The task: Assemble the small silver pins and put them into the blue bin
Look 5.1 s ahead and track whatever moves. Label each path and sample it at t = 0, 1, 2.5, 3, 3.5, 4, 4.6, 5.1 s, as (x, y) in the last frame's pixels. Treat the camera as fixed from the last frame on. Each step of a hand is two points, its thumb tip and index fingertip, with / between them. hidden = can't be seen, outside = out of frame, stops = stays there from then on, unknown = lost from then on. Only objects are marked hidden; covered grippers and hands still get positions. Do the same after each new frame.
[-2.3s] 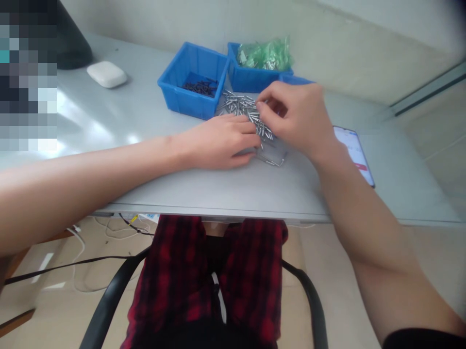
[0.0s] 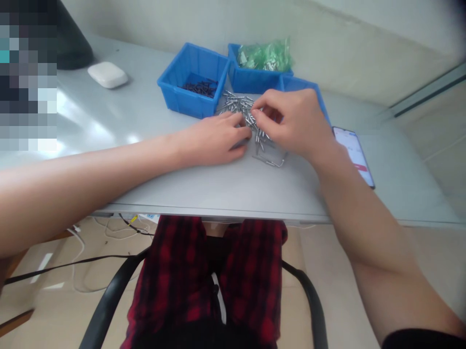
left hand: (242, 145)/(247, 143) (240, 145)/(246, 138) (242, 144)/(245, 136) (242, 145)/(247, 139) (238, 134)/(239, 138) stops
right hand: (254, 113)/(253, 123) (250, 120)/(248, 128) (251, 123)/(245, 131) (243, 125)/(245, 133) (247, 123)/(246, 131) (249, 124)/(247, 131) (251, 123)/(246, 132) (246, 124)/(244, 133)

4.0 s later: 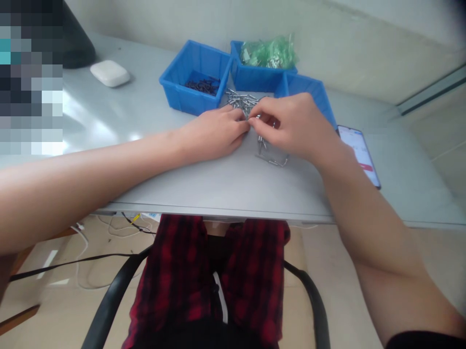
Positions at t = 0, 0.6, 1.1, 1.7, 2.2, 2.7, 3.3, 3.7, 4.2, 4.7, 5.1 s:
right hand: (252, 122)/(249, 129) (253, 121)/(248, 130) (249, 122)/(246, 131) (249, 123)/(247, 133) (250, 124)/(249, 136) (252, 125)/(250, 136) (254, 124)/(252, 139) (252, 127)/(254, 139) (250, 125)/(254, 139) (248, 124)/(250, 139) (249, 126)/(249, 139)

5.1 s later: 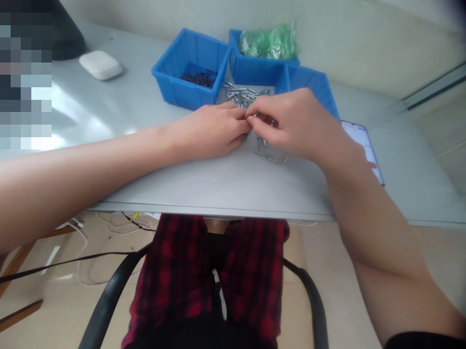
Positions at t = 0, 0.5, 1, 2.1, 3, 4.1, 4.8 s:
left hand: (241, 131)/(244, 133) (241, 134)/(246, 132) (241, 134)/(245, 131) (239, 133)/(243, 132) (238, 134)/(244, 132) (230, 125)/(243, 133) (237, 106)/(248, 119)
right hand: (247, 121)/(247, 135) (253, 118)/(250, 135) (254, 121)/(250, 136) (258, 122)/(256, 135) (258, 124)/(266, 131) (257, 115)/(245, 124) (254, 114)/(252, 122)

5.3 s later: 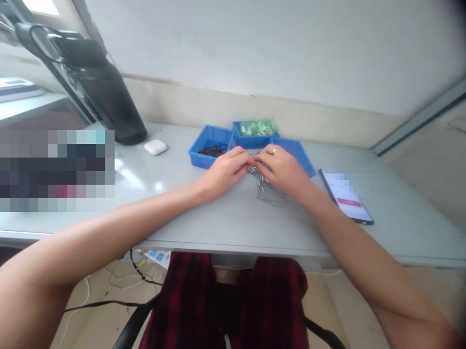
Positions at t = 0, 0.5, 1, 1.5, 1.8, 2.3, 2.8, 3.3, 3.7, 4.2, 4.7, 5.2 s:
small silver pin: (252, 157) (244, 138) (248, 140) (250, 142) (328, 132) (320, 145) (315, 153) hidden hidden hidden hidden hidden
left hand: (245, 163)/(253, 169) (241, 141)/(239, 140) (247, 148)/(244, 146) (246, 153)/(244, 143) (249, 165)/(251, 168) (251, 173)/(251, 175) (250, 173)/(248, 176) (251, 181)/(247, 183) (262, 197)/(264, 193) (260, 194)/(261, 193) (251, 183)/(251, 189) (256, 171)/(258, 176)
right hand: (254, 162)/(251, 167) (237, 144)/(238, 151) (248, 139)/(246, 139) (250, 128)/(251, 139) (332, 129)/(334, 128) (334, 165)/(339, 161) (316, 151)/(310, 153) (291, 146)/(287, 147) (267, 148)/(260, 150) (262, 157)/(258, 160) stops

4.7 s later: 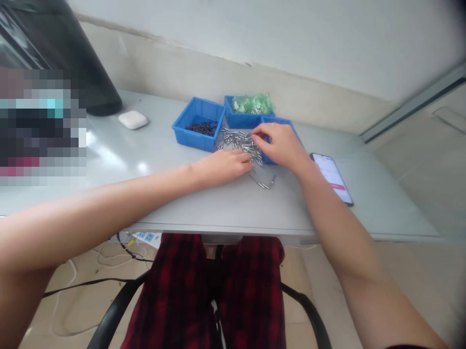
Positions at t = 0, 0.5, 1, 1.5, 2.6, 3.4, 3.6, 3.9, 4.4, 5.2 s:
small silver pin: hidden (250, 143) hidden hidden (250, 134) (247, 126) (247, 126) (247, 127) (248, 132) (248, 132)
left hand: (241, 166)/(240, 172) (246, 152)/(248, 158) (245, 134)/(255, 138) (247, 128)/(249, 130) (241, 145)/(243, 147) (250, 133)/(249, 122) (251, 134)/(249, 123) (252, 131)/(251, 122) (245, 130)/(247, 124) (241, 133)/(247, 126)
right hand: (254, 137)/(249, 141) (253, 137)/(248, 141) (250, 149)/(244, 148) (249, 141)/(249, 147) (253, 134)/(253, 139) (248, 142)/(246, 143) (249, 143)/(245, 144) (248, 142)/(246, 145) (249, 138)/(246, 138) (248, 146)/(245, 146)

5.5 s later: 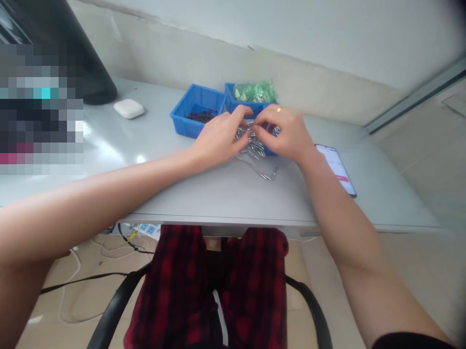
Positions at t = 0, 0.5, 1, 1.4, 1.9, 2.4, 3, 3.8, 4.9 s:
small silver pin: (250, 122) (253, 109) (255, 108) (264, 98) hidden hidden hidden hidden hidden
left hand: (244, 135)/(252, 118) (240, 143)/(251, 131) (242, 155)/(240, 156) (243, 155)/(240, 157) (241, 155)/(239, 156) (241, 162)/(239, 159) (241, 156)/(240, 156) (242, 145)/(243, 144) (241, 138)/(241, 134)
right hand: (250, 130)/(250, 134) (254, 116)/(254, 119) (255, 123)/(251, 113) (259, 116)/(253, 96) (266, 120)/(276, 125) (267, 119)/(276, 123) (266, 124)/(266, 125) (253, 131)/(246, 131) (255, 139)/(247, 142)

